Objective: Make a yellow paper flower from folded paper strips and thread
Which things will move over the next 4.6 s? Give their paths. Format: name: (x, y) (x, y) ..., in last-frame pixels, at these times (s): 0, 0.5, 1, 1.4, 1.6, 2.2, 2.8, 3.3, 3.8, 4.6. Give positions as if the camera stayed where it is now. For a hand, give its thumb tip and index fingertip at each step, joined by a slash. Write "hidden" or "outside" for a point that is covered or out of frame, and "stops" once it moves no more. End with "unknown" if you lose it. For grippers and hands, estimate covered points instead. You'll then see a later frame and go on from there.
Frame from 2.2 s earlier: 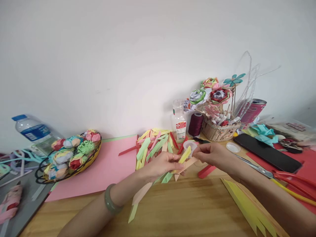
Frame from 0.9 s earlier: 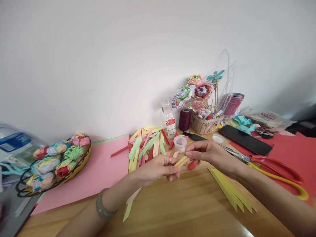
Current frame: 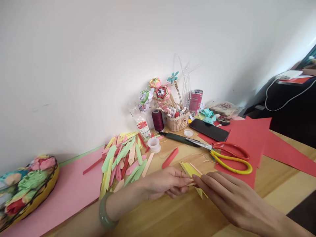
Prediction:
bundle of yellow and peach paper strips: (194, 182) (206, 176) (200, 177) (200, 163) (202, 167) stops
bundle of yellow paper strips: (191, 174) (191, 174) (203, 186) (197, 179) (192, 175) stops
peach folded paper strip: (118, 186) (118, 186) (118, 186) (118, 186) (118, 186) (118, 186) (126, 181) (117, 197) outside outside
small stack of yellow folded paper strips: hidden hidden hidden hidden hidden hidden hidden hidden (100, 167) (119, 176)
green folded paper strips: (137, 173) (137, 173) (137, 173) (137, 173) (137, 173) (137, 173) (137, 173) (137, 173) (143, 178) (133, 191)
left hand: (196, 178)/(187, 190) (197, 179)/(200, 173) (195, 177)/(192, 180) (190, 175)/(189, 173) (177, 167)/(178, 163) (119, 173)/(122, 178) (109, 193)/(115, 194) (115, 180)/(108, 174) (96, 176)/(98, 178) (119, 186)/(115, 182)
right hand: (211, 191)/(192, 183) (216, 177)/(211, 182) (209, 177)/(207, 186) (212, 169)/(209, 173) (218, 170)/(213, 169) (178, 182)/(177, 182) (156, 192)/(157, 203) (136, 192)/(132, 180) (144, 163)/(146, 171) (120, 175)/(126, 183)

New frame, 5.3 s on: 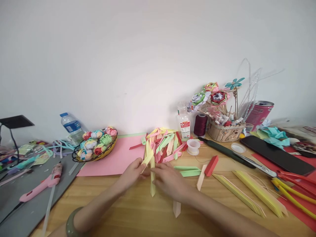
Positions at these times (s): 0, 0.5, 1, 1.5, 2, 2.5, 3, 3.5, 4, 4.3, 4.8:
yellow folded paper strip: (153, 183) (153, 183) (153, 183) (153, 183) (163, 172) (166, 168) (166, 165) (172, 163) stops
small stack of yellow folded paper strips: (148, 159) (153, 160) (161, 150) (164, 151) (157, 141) (172, 153) (169, 150) (175, 159) (174, 160) (175, 159) (175, 162)
left hand: (150, 163)/(149, 165) (158, 164)/(160, 161) (165, 158)/(169, 152) (169, 151)/(171, 153) (159, 145)/(162, 152) (168, 154)/(170, 160) (167, 152)/(173, 157) (174, 159)/(179, 157) (174, 158)/(180, 159) (177, 160)/(180, 153) (173, 156)/(183, 165)
right hand: (157, 179)/(149, 174) (162, 170)/(156, 170) (175, 153)/(176, 151) (170, 152)/(166, 150) (178, 179)/(175, 183) (176, 168)/(174, 172) (178, 163)/(169, 163) (181, 157)/(185, 167) (180, 156)/(182, 163) (180, 156)/(183, 161) (180, 154)/(183, 157)

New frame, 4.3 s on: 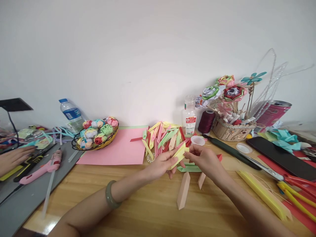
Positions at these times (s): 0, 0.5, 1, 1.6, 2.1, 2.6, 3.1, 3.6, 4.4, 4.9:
peach folded paper strip: (183, 190) (183, 190) (183, 190) (183, 190) (183, 190) (183, 190) (183, 190) (183, 190) (170, 167) (185, 176)
peach folded paper strip: (201, 180) (201, 180) (201, 180) (201, 180) (201, 180) (199, 177) (190, 160) (169, 162) (157, 143) (168, 163)
small stack of yellow folded paper strips: (179, 155) (178, 158) (178, 159) (177, 165) (179, 163) (164, 154) (169, 159) (173, 161) (160, 142) (171, 161)
red folded paper strip: (219, 157) (219, 157) (219, 157) (219, 157) (219, 157) (219, 157) (219, 157) (219, 157) (219, 157) (211, 169)
left hand: (182, 156)/(185, 149) (178, 152)/(186, 161) (180, 156)/(187, 166) (184, 162)/(185, 172) (187, 167)/(184, 175) (172, 149)/(173, 156) (175, 152)/(179, 160) (178, 156)/(183, 157) (164, 140)/(167, 143) (182, 157)/(180, 165)
right hand: (184, 152)/(187, 157) (185, 150)/(187, 153) (185, 154)/(182, 144) (181, 161)/(180, 160) (182, 162)/(177, 163) (205, 169)/(199, 173) (196, 167)/(190, 167) (180, 174)/(171, 170) (181, 165)/(179, 168) (214, 159)/(213, 166)

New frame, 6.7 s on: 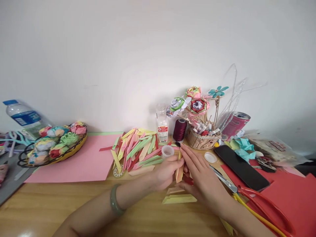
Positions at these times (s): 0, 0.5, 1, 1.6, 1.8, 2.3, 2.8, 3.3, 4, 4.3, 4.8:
small stack of yellow folded paper strips: (180, 167) (184, 155) (191, 163) (189, 157) (188, 159) (188, 161) (190, 161) (191, 164) (191, 161) stops
left hand: (188, 157)/(185, 164) (190, 154)/(186, 165) (196, 169)/(186, 172) (187, 155)/(181, 155) (187, 158)/(182, 157) (188, 159)/(191, 157) (191, 159)/(193, 159) (192, 161)/(196, 159) (192, 160)/(194, 158) (192, 158)/(193, 160) (191, 158)/(190, 162)
right hand: (178, 179)/(178, 149) (183, 173)/(187, 143) (189, 159)/(190, 167) (199, 154)/(195, 155) (197, 156)/(193, 159) (197, 156)/(193, 161) (200, 159)/(194, 158) (202, 158)/(198, 158) (202, 159)/(197, 159) (204, 158)/(199, 160) (201, 158)/(200, 166)

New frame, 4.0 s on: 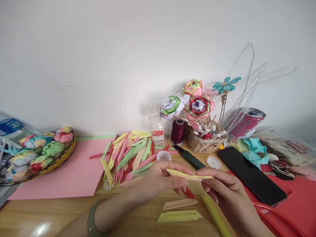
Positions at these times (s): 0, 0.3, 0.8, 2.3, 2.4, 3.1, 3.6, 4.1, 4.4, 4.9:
bundle of yellow paper strips: (180, 216) (180, 216) (180, 216) (180, 216) (180, 216) (175, 218) (177, 208) (185, 165) (186, 159) (186, 158)
peach folded paper strip: (180, 204) (180, 204) (180, 204) (180, 204) (180, 204) (174, 211) hidden hidden hidden hidden
small stack of yellow folded paper strips: (190, 175) (192, 177) (193, 177) (169, 198) (169, 197) (175, 213) stops
left hand: (189, 182)/(192, 175) (189, 180)/(192, 177) (188, 177)/(187, 180) (161, 192)/(165, 194) (160, 191)/(165, 193) (170, 227)/(167, 211) (166, 217)/(170, 217) (191, 172)/(184, 149) (186, 146)/(194, 153) (190, 150)/(196, 158)
right hand: (203, 175)/(197, 174) (206, 176)/(199, 176) (201, 174)/(201, 184) (187, 206)/(180, 205) (186, 204)/(181, 204) (185, 214)/(183, 218) (194, 219)/(184, 217) (204, 183)/(197, 171) (203, 190)/(206, 166) (191, 182)/(191, 142)

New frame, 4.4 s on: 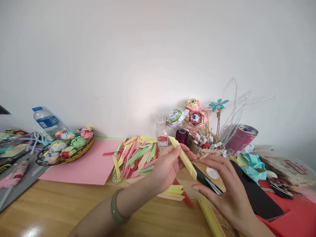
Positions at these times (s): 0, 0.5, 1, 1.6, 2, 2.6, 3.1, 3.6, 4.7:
bundle of yellow and peach paper strips: (211, 219) (211, 219) (211, 219) (211, 219) (211, 219) (211, 219) (211, 219) (209, 219) (178, 171)
bundle of yellow paper strips: (183, 157) (183, 157) (184, 159) (184, 166) (183, 165) (191, 176) (189, 227) (184, 230) (177, 223)
left hand: (183, 146)/(188, 152) (186, 149)/(190, 157) (191, 155)/(192, 163) (190, 157)/(194, 164) (192, 160)/(194, 170) (190, 185)/(192, 177) (180, 236)/(178, 226) outside/(176, 223) (187, 168)/(192, 175)
right hand: (194, 181)/(197, 163) (186, 175)/(187, 144) (203, 179)/(197, 144) (185, 182)/(188, 143) (202, 157)/(194, 141) (203, 167)/(203, 173) (210, 216)/(210, 206) (216, 229)/(217, 235) (179, 193)/(178, 154)

